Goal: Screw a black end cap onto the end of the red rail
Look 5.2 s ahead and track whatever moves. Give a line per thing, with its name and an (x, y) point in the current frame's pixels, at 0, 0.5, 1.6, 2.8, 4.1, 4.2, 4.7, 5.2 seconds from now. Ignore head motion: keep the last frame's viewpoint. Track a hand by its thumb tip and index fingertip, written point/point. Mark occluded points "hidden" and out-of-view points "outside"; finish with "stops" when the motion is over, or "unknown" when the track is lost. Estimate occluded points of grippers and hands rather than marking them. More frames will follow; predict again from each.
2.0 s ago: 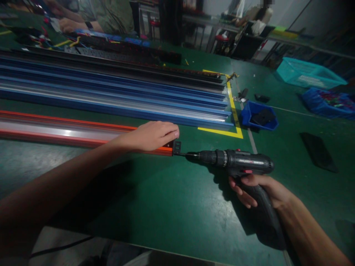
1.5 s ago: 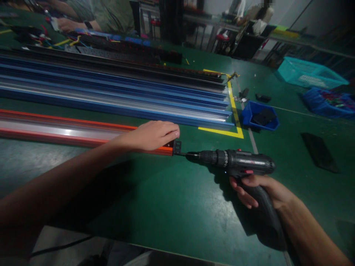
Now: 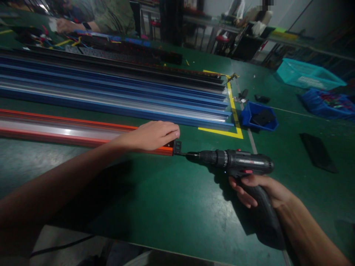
right hand: (243, 181)/(233, 184) (242, 180)/(233, 184) (243, 180)/(231, 184) (242, 179)/(232, 183) (243, 180)/(229, 182) (243, 180)/(227, 180) (245, 183)/(225, 171) (245, 187)/(226, 171)

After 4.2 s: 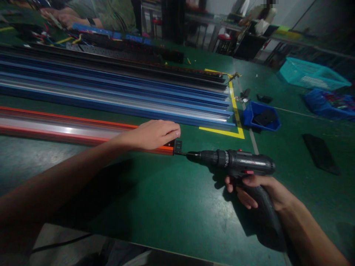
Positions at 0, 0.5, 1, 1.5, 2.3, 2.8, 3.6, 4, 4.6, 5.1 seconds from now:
right hand: (244, 180)/(227, 181) (246, 184)/(226, 171) (246, 187)/(227, 171) (246, 184)/(229, 172) (242, 183)/(226, 173) (243, 183)/(228, 174) (242, 183)/(225, 172) (244, 183)/(226, 172) (243, 183)/(227, 173) (244, 183)/(229, 174)

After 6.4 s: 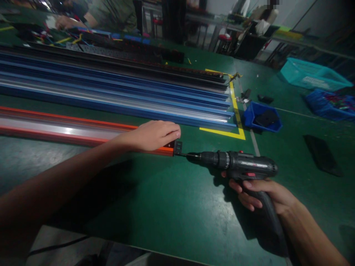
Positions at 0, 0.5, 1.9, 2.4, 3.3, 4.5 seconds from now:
right hand: (245, 185)/(231, 177) (245, 185)/(229, 176) (244, 186)/(227, 175) (244, 186)/(229, 178) (243, 185)/(232, 186) (245, 185)/(237, 190)

